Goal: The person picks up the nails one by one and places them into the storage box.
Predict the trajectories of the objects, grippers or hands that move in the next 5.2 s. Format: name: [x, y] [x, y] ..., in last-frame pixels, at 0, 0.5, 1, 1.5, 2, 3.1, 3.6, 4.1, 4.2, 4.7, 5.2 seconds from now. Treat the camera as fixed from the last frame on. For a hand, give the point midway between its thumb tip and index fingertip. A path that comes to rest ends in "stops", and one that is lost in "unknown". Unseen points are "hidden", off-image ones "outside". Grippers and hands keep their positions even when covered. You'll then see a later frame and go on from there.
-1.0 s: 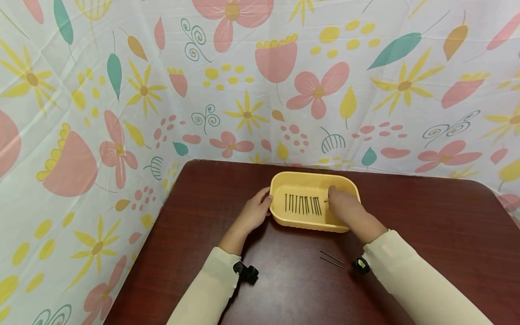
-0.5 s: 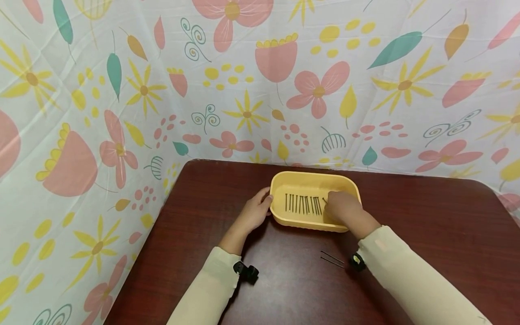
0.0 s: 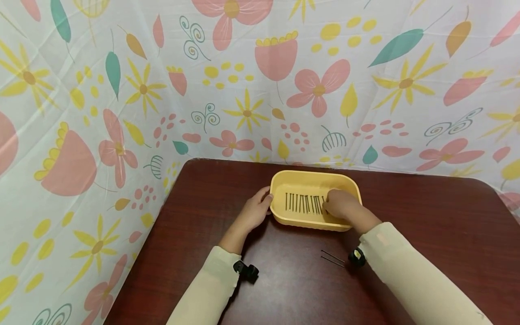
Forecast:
dark metal nail: [333, 256] [333, 256] [333, 256] [333, 256] [333, 256] [331, 255] [331, 255] [332, 255] [334, 253] [333, 217] [331, 199]
right hand: [337, 208] [333, 207] [333, 205] [336, 198] [340, 221] [341, 259] [341, 259] [342, 255] [341, 253] [343, 222] [342, 202]

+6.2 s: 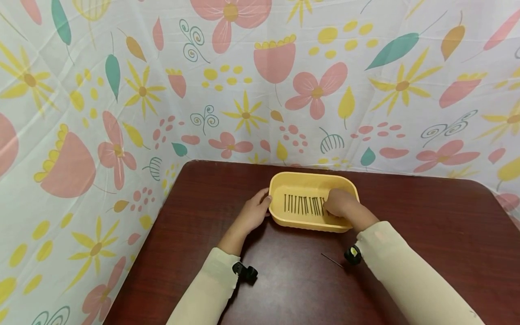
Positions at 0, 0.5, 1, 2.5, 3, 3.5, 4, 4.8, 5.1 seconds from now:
dark metal nail: [331, 259] [331, 259] [331, 259] [331, 259] [331, 256] [331, 255] [332, 251] [337, 207] [334, 199]
right hand: [338, 208] [336, 207] [334, 207] [339, 256] [342, 259] [344, 260] [342, 252] [346, 208] [344, 200]

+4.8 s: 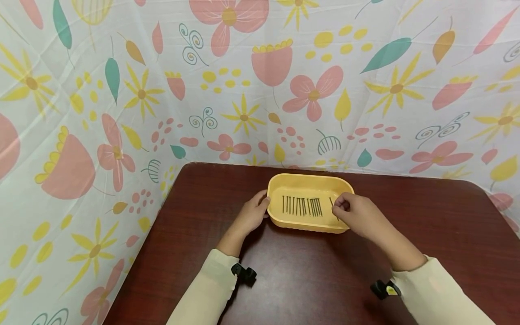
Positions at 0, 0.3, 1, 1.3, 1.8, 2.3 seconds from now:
dark metal nail: [334, 208] [332, 200] [324, 203] [324, 205] stops

